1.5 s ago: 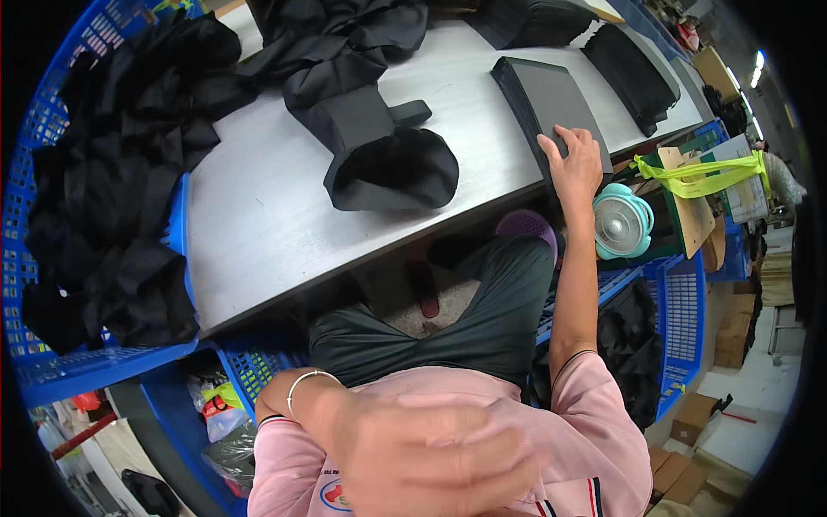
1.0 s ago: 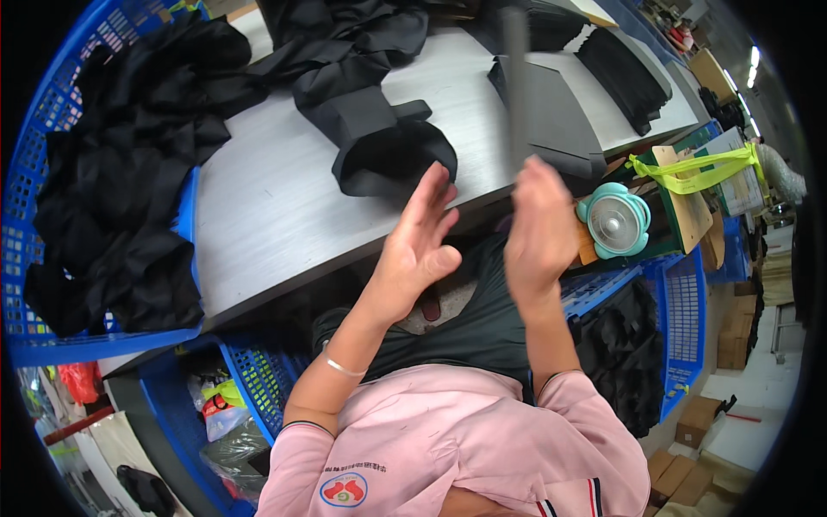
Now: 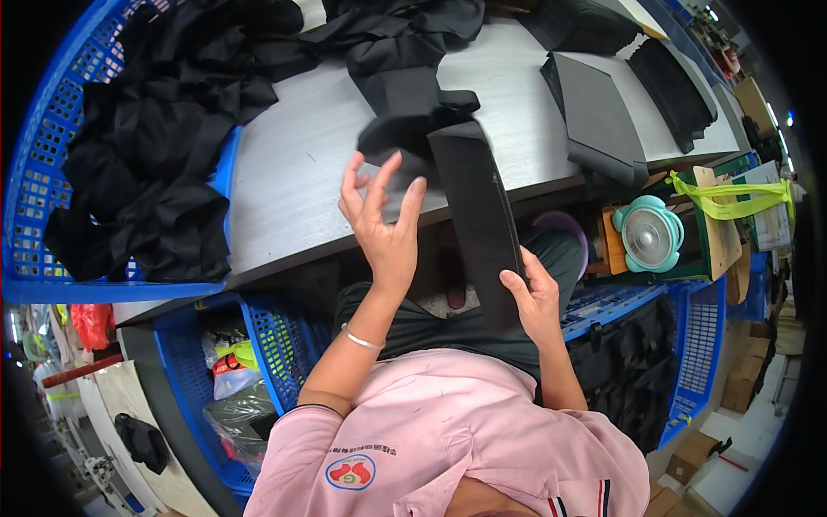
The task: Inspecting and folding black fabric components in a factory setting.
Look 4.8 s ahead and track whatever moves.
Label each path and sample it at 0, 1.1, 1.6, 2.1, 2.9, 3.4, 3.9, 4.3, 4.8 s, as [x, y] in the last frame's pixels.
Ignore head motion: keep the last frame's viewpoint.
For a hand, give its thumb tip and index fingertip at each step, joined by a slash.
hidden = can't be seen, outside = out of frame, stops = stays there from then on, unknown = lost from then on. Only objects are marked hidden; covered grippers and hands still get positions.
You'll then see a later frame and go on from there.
black fabric sleeve with strap loop: [407, 110] [458, 135] [484, 164] [473, 173] [461, 165] [457, 153] [480, 144] [463, 150] [468, 163]
left hand: [422, 185]/[404, 163] [463, 250]/[505, 231] [463, 242]/[442, 184] [449, 247]/[473, 197] [450, 241]/[452, 194] [395, 235]/[396, 197] [444, 243]/[452, 236] [448, 252]/[448, 237] [400, 267]/[399, 261]
right hand: [502, 272]/[506, 244] [463, 215]/[469, 219] [501, 184]/[491, 166] [510, 198]/[487, 183] [485, 188]/[463, 173] [468, 205]/[453, 182] [430, 220]/[431, 193] [432, 224]/[432, 200] [430, 240]/[434, 225]

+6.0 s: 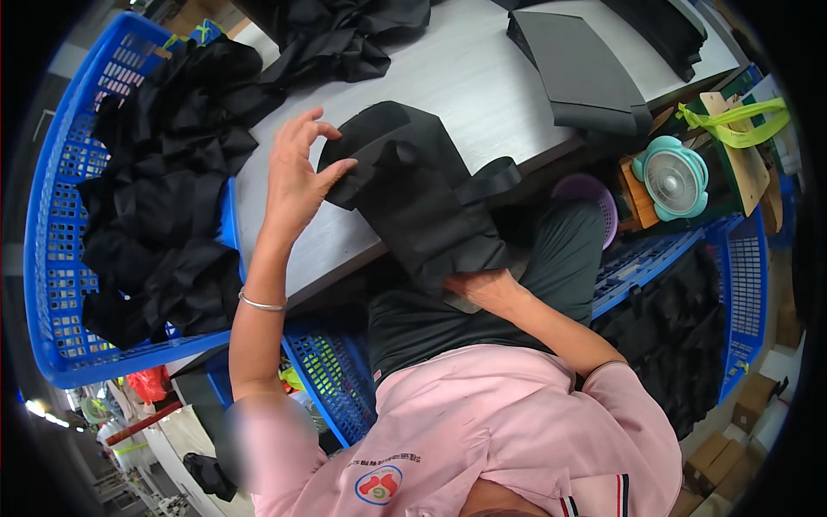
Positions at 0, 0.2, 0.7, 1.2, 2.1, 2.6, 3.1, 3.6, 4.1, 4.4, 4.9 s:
black fabric sleeve with strap loop: [416, 200] [416, 197] [412, 194] [394, 194] [650, 322] hidden hidden hidden hidden hidden hidden
black fabric sleeve with strap loop: [329, 62] [329, 62] [329, 62] [329, 62] [329, 62] [329, 62] [319, 63] [389, 140] [390, 158] [411, 180] [458, 204]
left hand: [349, 162]/[329, 137] [344, 159]/[324, 138] [300, 128]/[282, 138] [359, 203]/[377, 196] [422, 183]/[426, 165] [371, 85]/[355, 69] [378, 69]/[345, 37] [382, 171]/[378, 166] [377, 185]/[384, 155] [402, 190]/[419, 161] [516, 293]/[541, 273]
right hand: [447, 283]/[437, 268] [446, 281]/[436, 266] [445, 279]/[435, 266] [438, 304]/[418, 287] [688, 307]/[684, 300] [603, 232]/[605, 216] [435, 224]/[425, 212] [445, 160]/[441, 141] [446, 186]/[437, 171] [421, 275]/[405, 272] [423, 176]/[416, 171]

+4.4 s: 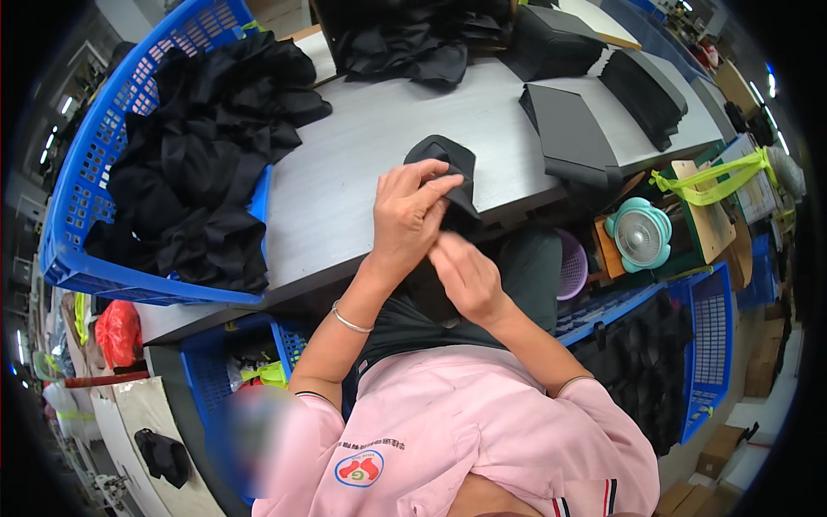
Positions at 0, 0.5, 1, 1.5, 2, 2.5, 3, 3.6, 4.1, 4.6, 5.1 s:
black fabric sleeve with strap loop: [446, 187] [470, 217] [524, 227] [538, 207] [517, 176] [517, 207] [460, 197] [438, 202] [436, 239] [425, 245] [399, 267]
left hand: [437, 195]/[457, 173] [507, 287]/[528, 268] [493, 214]/[486, 212] [493, 183]/[468, 151] [494, 191]/[500, 204] [512, 230]/[495, 202] [424, 164]/[428, 169] [408, 150]/[411, 162] [407, 195]/[415, 196] [462, 196]/[461, 156] [433, 236]/[422, 190]
right hand: [438, 261]/[430, 253] [443, 195]/[438, 191] [497, 161]/[479, 149] [508, 182]/[508, 165] [479, 158]/[481, 157] [469, 183]/[465, 166] [433, 195]/[426, 178] [453, 211]/[493, 177] [437, 186]/[434, 173] [380, 303]/[374, 295] [437, 239]/[440, 229]

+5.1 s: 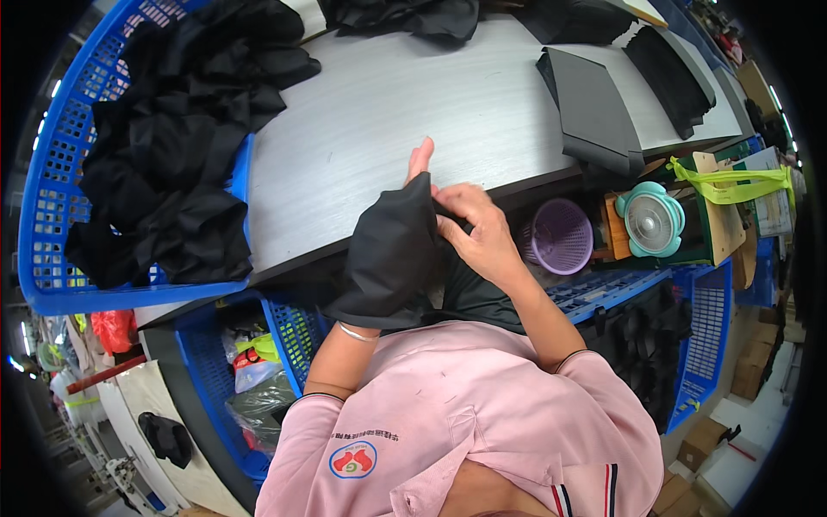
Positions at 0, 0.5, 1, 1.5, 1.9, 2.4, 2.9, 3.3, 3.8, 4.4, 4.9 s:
black fabric sleeve with strap loop: [392, 256] [405, 246] [396, 239] [396, 132] [417, 127] [434, 136] [393, 114] [393, 107] [392, 108] [376, 98] [376, 98]
dark gray stiff insert panel: [592, 107] [592, 107] [592, 107] [592, 107] [592, 107] [592, 107] [592, 107] [592, 107] [592, 107] [446, 130] [407, 197]
left hand: [431, 217]/[420, 163] [412, 250]/[418, 224] [414, 236]/[408, 202] [392, 194]/[393, 181] [374, 170]/[363, 148] [408, 194]/[410, 172] [372, 160]/[363, 150] [385, 163]/[371, 140] [399, 122]/[394, 115] [431, 175]/[457, 148] [426, 198]/[432, 179]
right hand: [435, 224]/[440, 212] [475, 149]/[452, 144] [447, 202]/[447, 182] [456, 79]/[454, 74] [483, 177]/[472, 177] [494, 164]/[449, 166] [471, 145]/[473, 142] [457, 154]/[455, 147] [507, 129]/[523, 120] [482, 210]/[479, 181] [480, 245]/[483, 236]

